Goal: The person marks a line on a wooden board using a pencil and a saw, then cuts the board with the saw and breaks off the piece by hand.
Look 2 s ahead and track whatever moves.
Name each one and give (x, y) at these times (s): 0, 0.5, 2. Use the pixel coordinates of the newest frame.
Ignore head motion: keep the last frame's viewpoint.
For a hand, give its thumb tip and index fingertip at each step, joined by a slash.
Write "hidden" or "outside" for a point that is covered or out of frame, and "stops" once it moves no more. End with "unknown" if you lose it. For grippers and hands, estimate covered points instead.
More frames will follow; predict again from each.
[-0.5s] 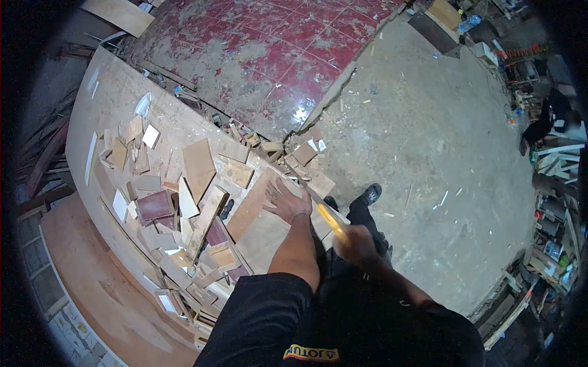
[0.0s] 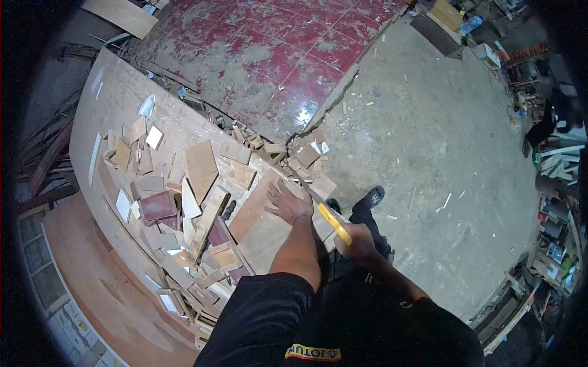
hand saw with yellow handle: (324, 210) (328, 212) (347, 232)
right hand: (338, 235)/(344, 235) (342, 242)/(345, 239) (361, 264)/(368, 263)

